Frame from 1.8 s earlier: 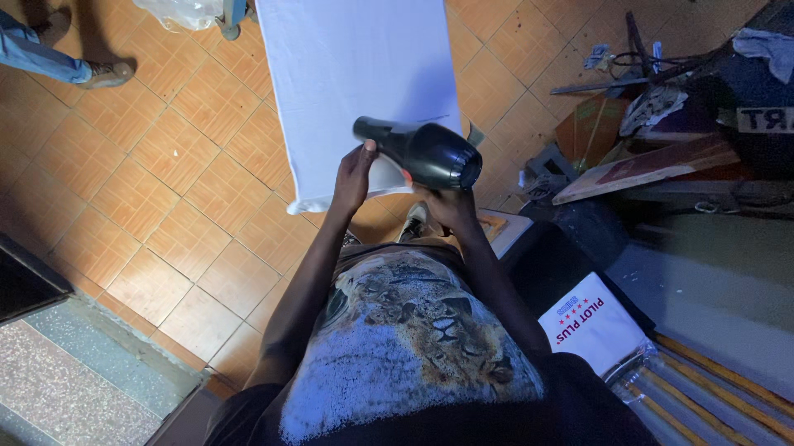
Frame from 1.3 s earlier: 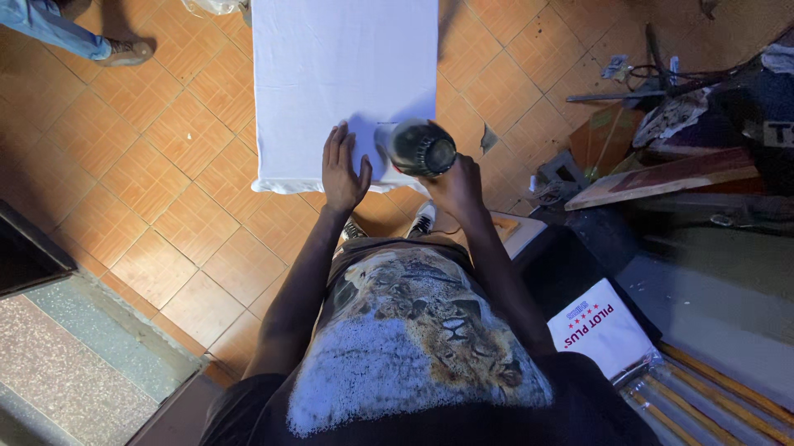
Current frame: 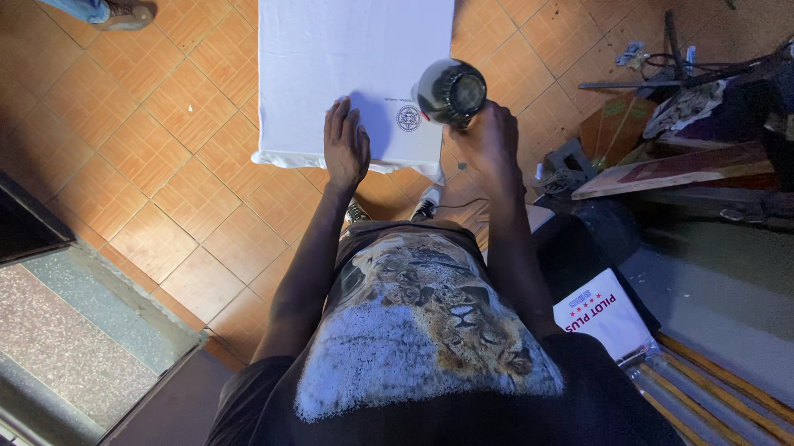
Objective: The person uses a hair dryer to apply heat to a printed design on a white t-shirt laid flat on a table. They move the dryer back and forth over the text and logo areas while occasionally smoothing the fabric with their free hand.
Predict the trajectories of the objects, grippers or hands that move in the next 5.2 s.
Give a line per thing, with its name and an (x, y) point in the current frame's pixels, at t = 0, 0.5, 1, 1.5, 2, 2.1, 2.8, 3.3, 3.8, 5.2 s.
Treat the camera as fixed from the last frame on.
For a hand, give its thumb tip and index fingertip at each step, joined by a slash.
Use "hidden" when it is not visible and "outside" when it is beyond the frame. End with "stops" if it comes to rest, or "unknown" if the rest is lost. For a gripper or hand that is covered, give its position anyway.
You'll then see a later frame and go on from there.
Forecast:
black hair dryer: (450, 94) (438, 109) (436, 116) (438, 106) (448, 113) (446, 112) (454, 109) (445, 112) (427, 102) (465, 98)
left hand: (362, 127)/(359, 111) (363, 128)/(358, 110) (365, 133)/(369, 120) (369, 133)/(368, 119) (371, 134)/(371, 132) (378, 131)/(377, 127) (415, 161)/(412, 152) (382, 145)/(374, 141) (383, 140)/(378, 136) (378, 136)/(352, 105)
right hand: (455, 121)/(470, 131) (446, 136)/(458, 141) (442, 142)/(460, 141) (445, 136)/(460, 138) (454, 137)/(475, 140) (448, 134)/(468, 140) (456, 138)/(481, 136) (451, 130)/(474, 135) (432, 127)/(446, 125) (469, 126)/(482, 131)

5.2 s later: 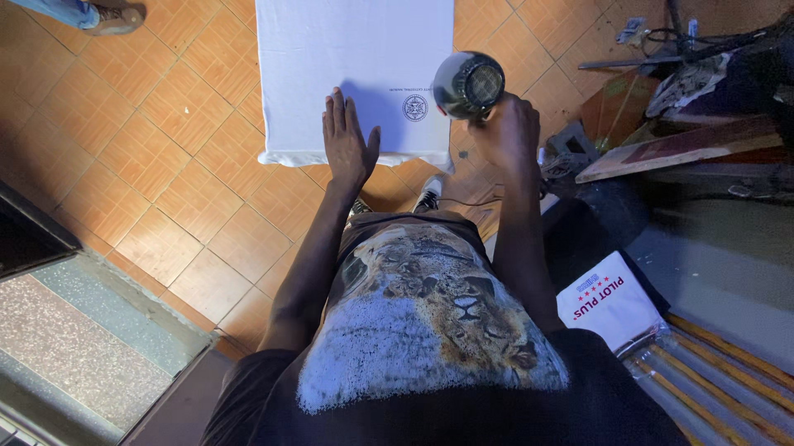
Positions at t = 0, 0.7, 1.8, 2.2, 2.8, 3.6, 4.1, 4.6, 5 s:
black hair dryer: (468, 87) (449, 96) (377, 100) (376, 102) (408, 109) (461, 105) (483, 89) (438, 87) (459, 78)
left hand: (380, 130)/(352, 100) (383, 134)/(378, 127) (402, 140)/(395, 123) (402, 129)/(406, 130) (431, 142)/(425, 143) (461, 142)/(454, 145) (476, 130)/(474, 135) (443, 129)/(442, 134) (450, 119)/(453, 122)
right hand: (473, 115)/(487, 120) (452, 121)/(469, 127) (397, 159)/(405, 122) (425, 158)/(427, 131) (466, 109)/(515, 73) (451, 115)/(501, 80) (456, 114)/(496, 85) (436, 123)/(490, 83) (432, 123)/(491, 88)

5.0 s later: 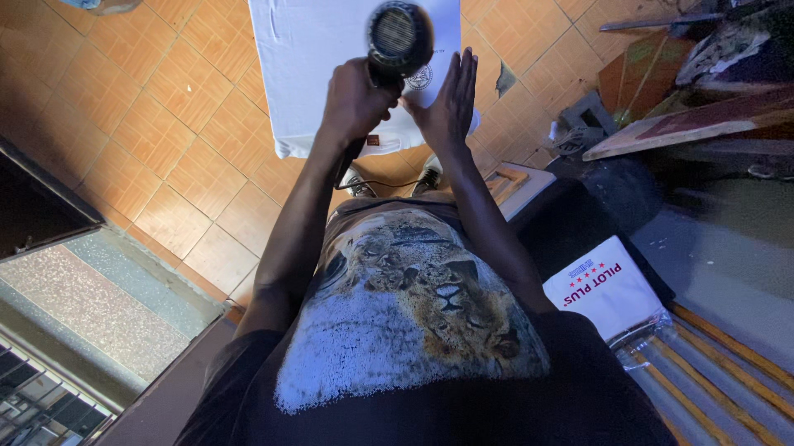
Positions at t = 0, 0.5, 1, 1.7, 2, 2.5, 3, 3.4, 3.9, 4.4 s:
black hair dryer: (398, 43) (398, 38) (384, 40) (428, 45) (368, 44) (393, 58) (361, 66) (367, 39) (364, 42) (412, 43)
left hand: (392, 90)/(396, 93) (394, 84)/(397, 92) (383, 84)/(386, 95) (414, 94)/(413, 99) (376, 92)/(375, 102) (394, 109)/(394, 114) (373, 115)/(370, 121) (378, 91)/(376, 105) (370, 90)/(367, 105) (407, 89)/(407, 104)
right hand: (397, 95)/(458, 53) (398, 94)/(456, 52) (398, 91)/(458, 52) (412, 91)/(463, 55) (398, 98)/(460, 56) (394, 103)/(454, 57) (400, 104)/(461, 58) (393, 100)/(452, 51) (396, 103)/(452, 57) (406, 106)/(458, 57)

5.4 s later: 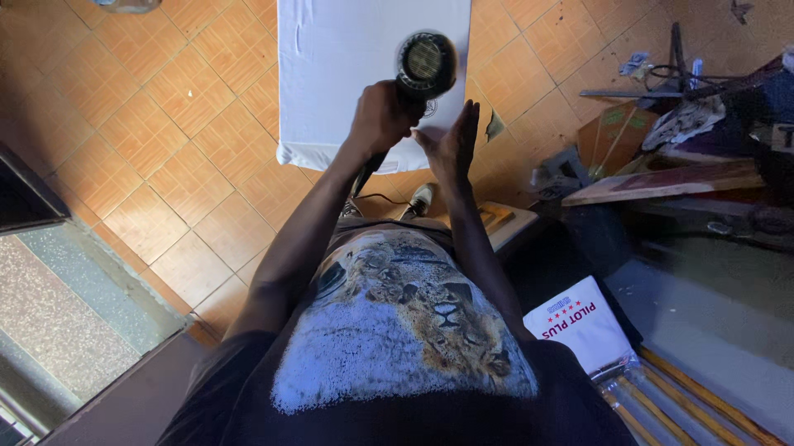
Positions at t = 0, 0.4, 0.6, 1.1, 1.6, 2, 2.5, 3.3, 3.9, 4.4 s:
black hair dryer: (426, 67) (399, 92) (424, 90) (390, 68) (398, 99) (382, 67) (385, 95) (417, 61) (448, 67) (423, 64)
left hand: (409, 110)/(411, 116) (400, 140)/(393, 141) (415, 133)/(411, 133) (397, 113)/(394, 118) (398, 138)/(396, 143) (390, 109)/(389, 115) (389, 138)/(387, 143) (412, 102)/(413, 112) (440, 110)/(437, 116) (424, 106)/(421, 103)
right hand: (410, 132)/(471, 101) (404, 126)/(461, 89) (415, 128)/(463, 91) (412, 126)/(466, 98) (413, 125)/(469, 96) (407, 122)/(460, 89) (435, 125)/(470, 100) (419, 126)/(479, 96) (419, 124)/(477, 97) (428, 115)/(422, 103)

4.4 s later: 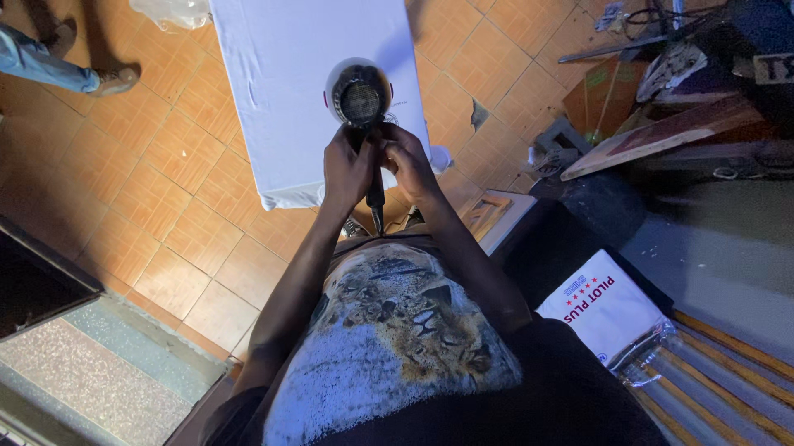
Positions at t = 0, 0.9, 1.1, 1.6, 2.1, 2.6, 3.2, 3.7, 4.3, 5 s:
black hair dryer: (359, 97) (444, 112) (436, 121) (408, 122) (428, 118) (384, 142) (412, 135) (404, 113) (419, 114) (426, 121)
left hand: (367, 137)/(366, 134) (346, 148)/(318, 119) (340, 142)/(312, 118) (324, 141)/(304, 119) (322, 148)/(318, 134) (313, 149)/(311, 132) (307, 139)/(306, 134) (310, 140)/(304, 131) (312, 141)/(305, 132) (395, 176)/(380, 134)
right hand: (378, 142)/(371, 131) (420, 150)/(428, 143) (409, 158)/(420, 155) (401, 154)/(414, 140) (424, 151)/(440, 136) (391, 173)/(402, 158) (413, 170)/(427, 160) (395, 153)/(418, 126) (402, 155)/(427, 140) (427, 158)/(444, 156)

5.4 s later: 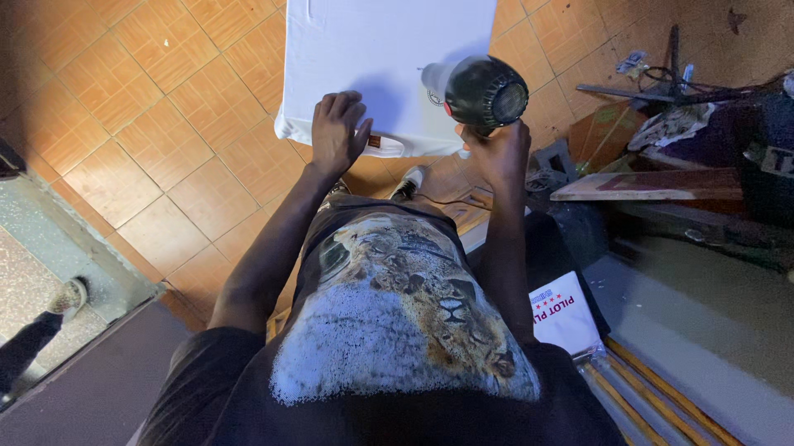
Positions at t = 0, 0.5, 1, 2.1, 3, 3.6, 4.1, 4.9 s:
black hair dryer: (481, 93) (474, 84) (505, 84) (486, 86) (483, 101) (476, 92) (438, 96) (453, 102)
left hand: (372, 121)/(365, 111) (374, 117)/(366, 112) (372, 118)/(364, 108) (375, 119)/(370, 111) (379, 110)/(373, 87) (406, 128)/(406, 126) (380, 89)/(404, 102) (384, 68)/(407, 76)
right hand: (469, 124)/(479, 135) (464, 116)/(469, 133) (487, 121)/(502, 122) (481, 125)/(495, 129) (484, 132)/(495, 138) (471, 125)/(483, 135) (419, 128)/(427, 116) (432, 120)/(437, 126)

